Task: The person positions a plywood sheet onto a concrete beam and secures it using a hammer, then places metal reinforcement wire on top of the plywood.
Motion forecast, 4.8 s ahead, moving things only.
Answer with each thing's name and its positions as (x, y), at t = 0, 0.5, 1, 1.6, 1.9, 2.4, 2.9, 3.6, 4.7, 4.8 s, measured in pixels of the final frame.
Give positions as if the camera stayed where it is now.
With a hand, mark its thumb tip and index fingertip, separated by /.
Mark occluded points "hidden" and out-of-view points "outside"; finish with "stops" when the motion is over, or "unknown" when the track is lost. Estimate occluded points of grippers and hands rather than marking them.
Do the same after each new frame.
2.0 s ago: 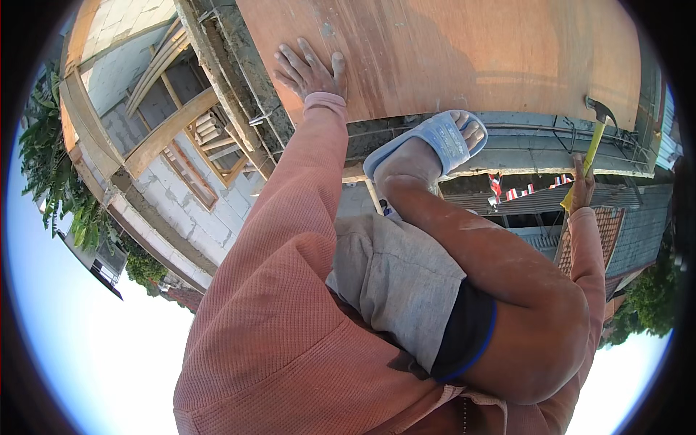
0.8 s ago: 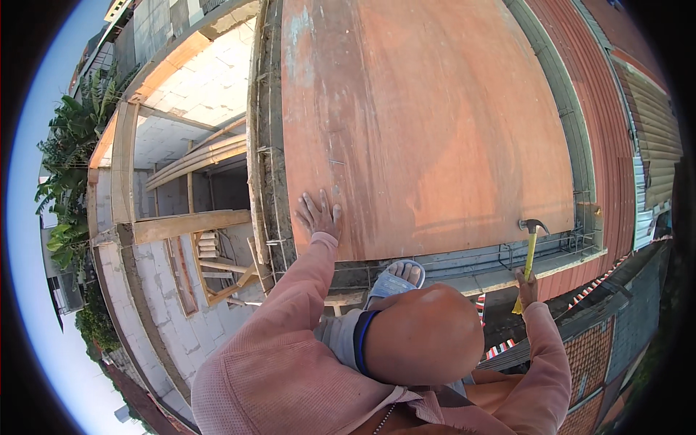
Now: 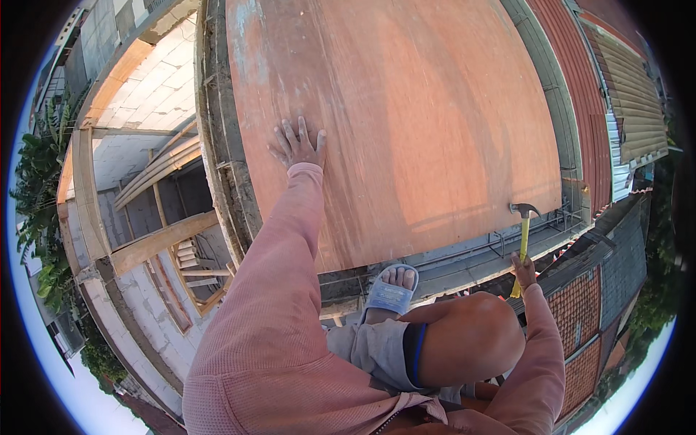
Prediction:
claw hammer with yellow handle: (524, 241) (549, 220) (500, 178) (490, 162) (492, 161) (493, 161) (494, 164) (527, 169) (543, 163) (546, 166)
reddish plywood sheet: (391, 109) (391, 109) (391, 109) (379, 99) (380, 97) (381, 106) (381, 106) (381, 106) (387, 102) (390, 102)
left hand: (323, 133)/(299, 117) (301, 137)/(298, 130) (311, 175)/(291, 163) (276, 172)/(251, 179) (277, 171)/(253, 176) (287, 186)/(263, 186) (292, 208)/(272, 201) (269, 217)/(239, 219) (252, 105)/(236, 111) (252, 103)/(238, 111)
right hand: (513, 255)/(513, 256) (550, 234)/(554, 244) (512, 192)/(517, 202) (508, 176)/(514, 180) (510, 172)/(517, 174) (511, 175)/(518, 176) (512, 176)/(519, 179) (534, 187)/(535, 190) (553, 181)/(553, 183) (553, 182)/(553, 184)

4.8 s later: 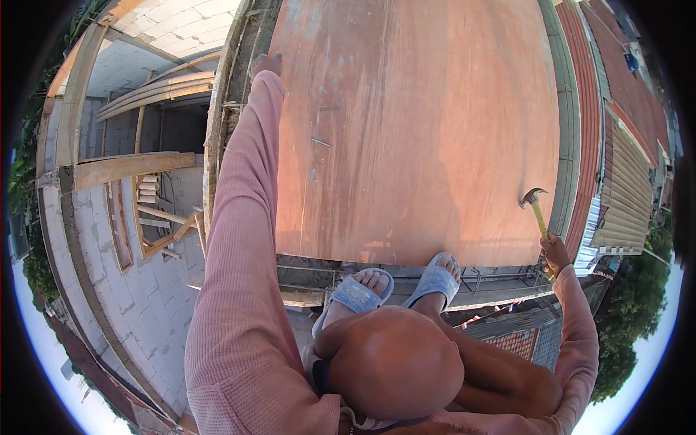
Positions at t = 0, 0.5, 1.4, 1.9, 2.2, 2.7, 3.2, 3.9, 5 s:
claw hammer with yellow handle: (542, 223) (541, 224) (544, 228) (546, 225) (546, 219) (502, 178) (477, 157) (456, 179) (456, 179)
reddish plywood sheet: (416, 109) (412, 116) (420, 117) (418, 115) (396, 107) stops
left hand: (284, 55)/(264, 57) (278, 55)/(260, 65) (281, 60)/(265, 60) (291, 69)/(272, 62) (264, 105)/(242, 91) (213, 178)/(204, 178) (226, 171)/(217, 165) (219, 197)/(207, 182) (322, 339)/(317, 336)
right hand: (542, 240)/(541, 241) (542, 242)/(540, 244) (543, 244)/(542, 247) (546, 240)/(545, 243) (548, 233)/(547, 239) (506, 190)/(517, 206) (488, 175)/(496, 177) (391, 194)/(382, 154) (380, 197)/(375, 144)

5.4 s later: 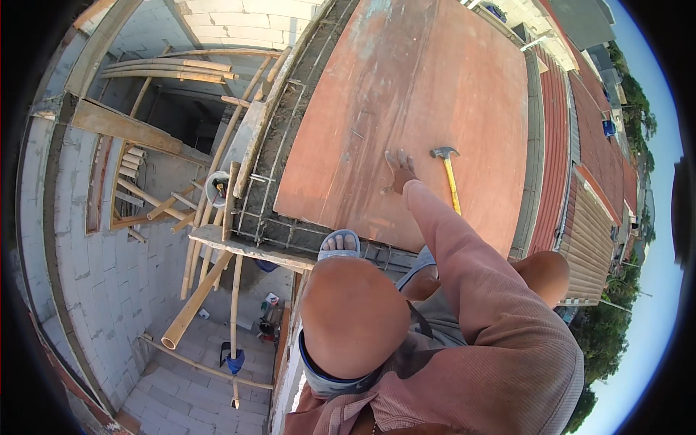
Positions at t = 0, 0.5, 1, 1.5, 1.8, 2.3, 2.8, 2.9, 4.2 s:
left hand: (298, 318)/(292, 315) (286, 319)/(281, 316) (275, 320)/(271, 317) (255, 319)/(251, 317) (256, 317)/(251, 316) (269, 300)/(265, 300) (270, 293)/(266, 294) (269, 293)/(266, 293) (278, 306)/(277, 308)
right hand: (382, 196)/(385, 152) (371, 182)/(384, 148) (367, 179)/(382, 145) (376, 182)/(385, 155) (377, 181)/(389, 154) (388, 172)/(396, 154) (436, 192)/(454, 187) (436, 192)/(454, 187) (443, 193)/(456, 196)

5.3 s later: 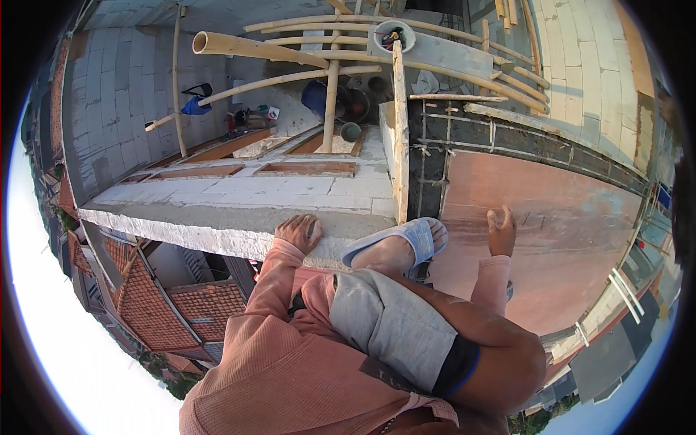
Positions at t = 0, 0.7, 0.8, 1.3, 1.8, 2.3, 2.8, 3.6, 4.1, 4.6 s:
right hand: (491, 215)/(503, 210) (466, 217)/(499, 201) (466, 217)/(501, 202) (464, 220)/(501, 204) (462, 219)/(497, 203) (459, 217)/(493, 202) (540, 199)/(550, 186) (551, 195)/(567, 174) stops

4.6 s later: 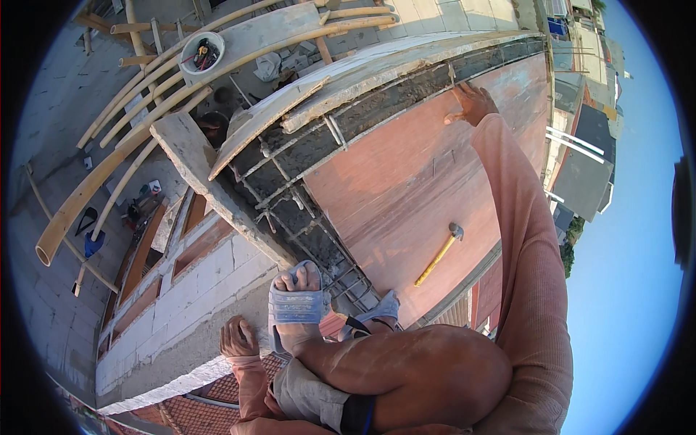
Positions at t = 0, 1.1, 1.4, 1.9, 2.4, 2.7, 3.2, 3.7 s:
right hand: (447, 122)/(452, 86) (360, 221)/(369, 182) (367, 224)/(367, 179) (367, 218)/(370, 173) (235, 227)/(222, 210) (237, 230)/(220, 226) (225, 228)/(224, 221) (225, 231)/(227, 225)

